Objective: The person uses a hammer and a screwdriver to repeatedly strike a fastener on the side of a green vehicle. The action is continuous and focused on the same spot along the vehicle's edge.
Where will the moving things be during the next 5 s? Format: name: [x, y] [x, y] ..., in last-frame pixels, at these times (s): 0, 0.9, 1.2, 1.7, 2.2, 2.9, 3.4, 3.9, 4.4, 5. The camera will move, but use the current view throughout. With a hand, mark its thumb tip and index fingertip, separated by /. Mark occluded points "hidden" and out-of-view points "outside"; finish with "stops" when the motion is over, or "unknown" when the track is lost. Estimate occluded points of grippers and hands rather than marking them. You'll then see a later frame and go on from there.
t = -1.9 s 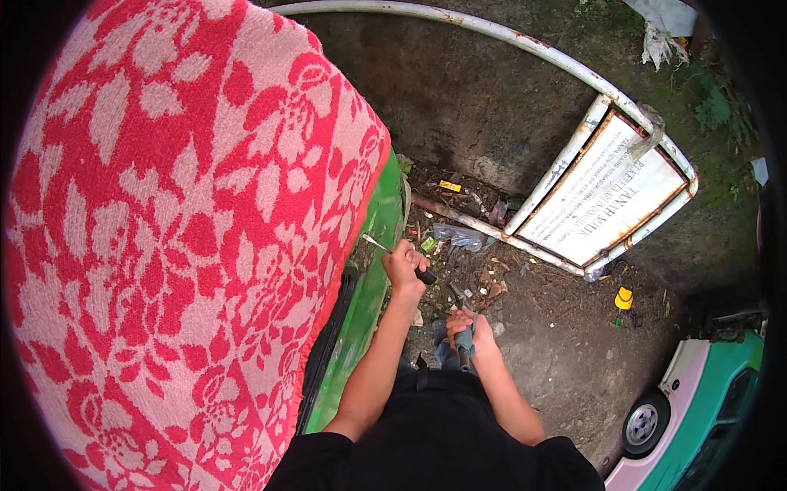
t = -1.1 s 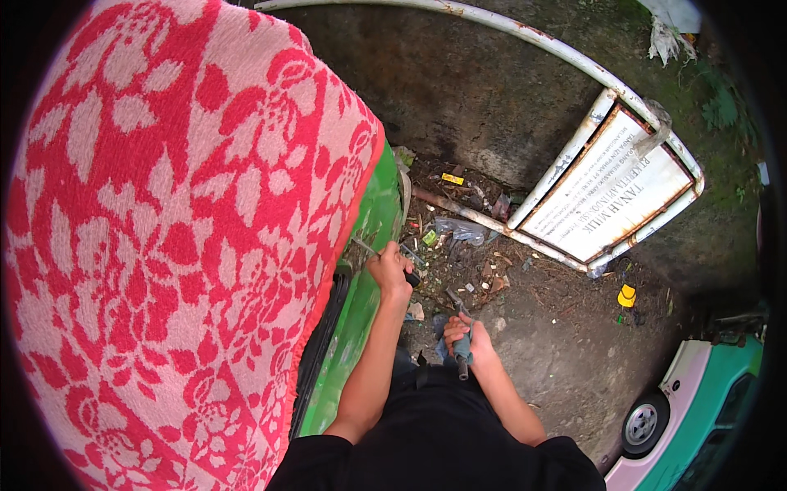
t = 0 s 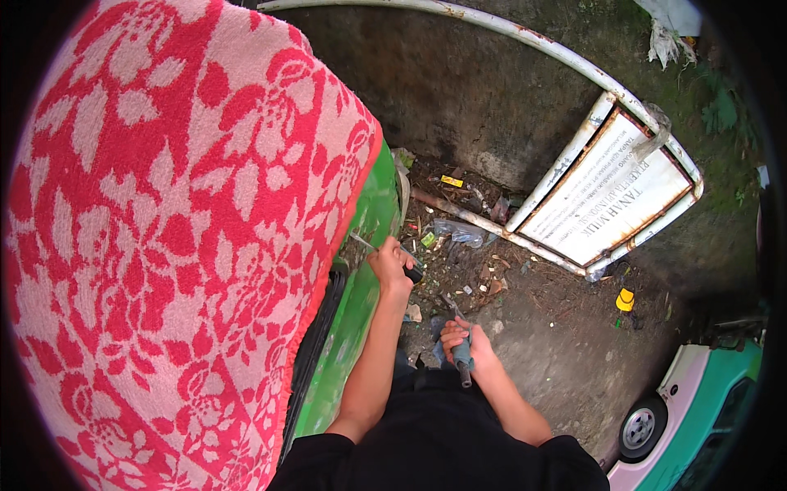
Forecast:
hammer with gray-blue grip: [461, 339] [459, 339] [462, 336] [467, 333] [469, 330] [465, 323] [464, 320] stops
right hand: [455, 315]/[459, 324] [454, 318]/[457, 325] [456, 310]/[459, 321] [462, 307]/[465, 317] [463, 301]/[464, 310] [464, 294]/[465, 306] [466, 294]/[464, 304] [463, 296]/[464, 308] [456, 298]/[457, 307] [452, 299]/[453, 307]

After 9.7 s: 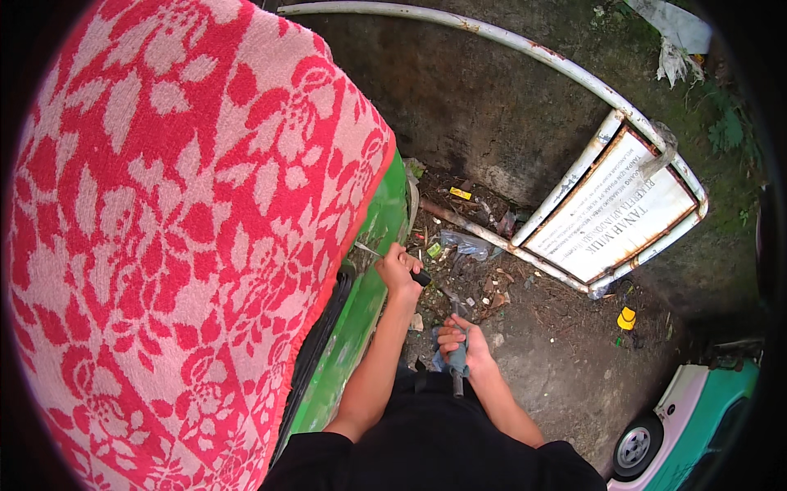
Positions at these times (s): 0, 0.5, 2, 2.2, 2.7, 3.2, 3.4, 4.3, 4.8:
hammer with gray-blue grip: [457, 342] [463, 343] [461, 343] [473, 335] [456, 347] [458, 343] [458, 342] [470, 332] [465, 335]
right hand: [455, 315]/[458, 325] [460, 317]/[461, 327] [460, 310]/[462, 321] [472, 310]/[473, 318] [453, 315]/[458, 326] [456, 313]/[459, 322] [457, 318]/[457, 326] [467, 316]/[469, 322] [461, 318]/[463, 322]

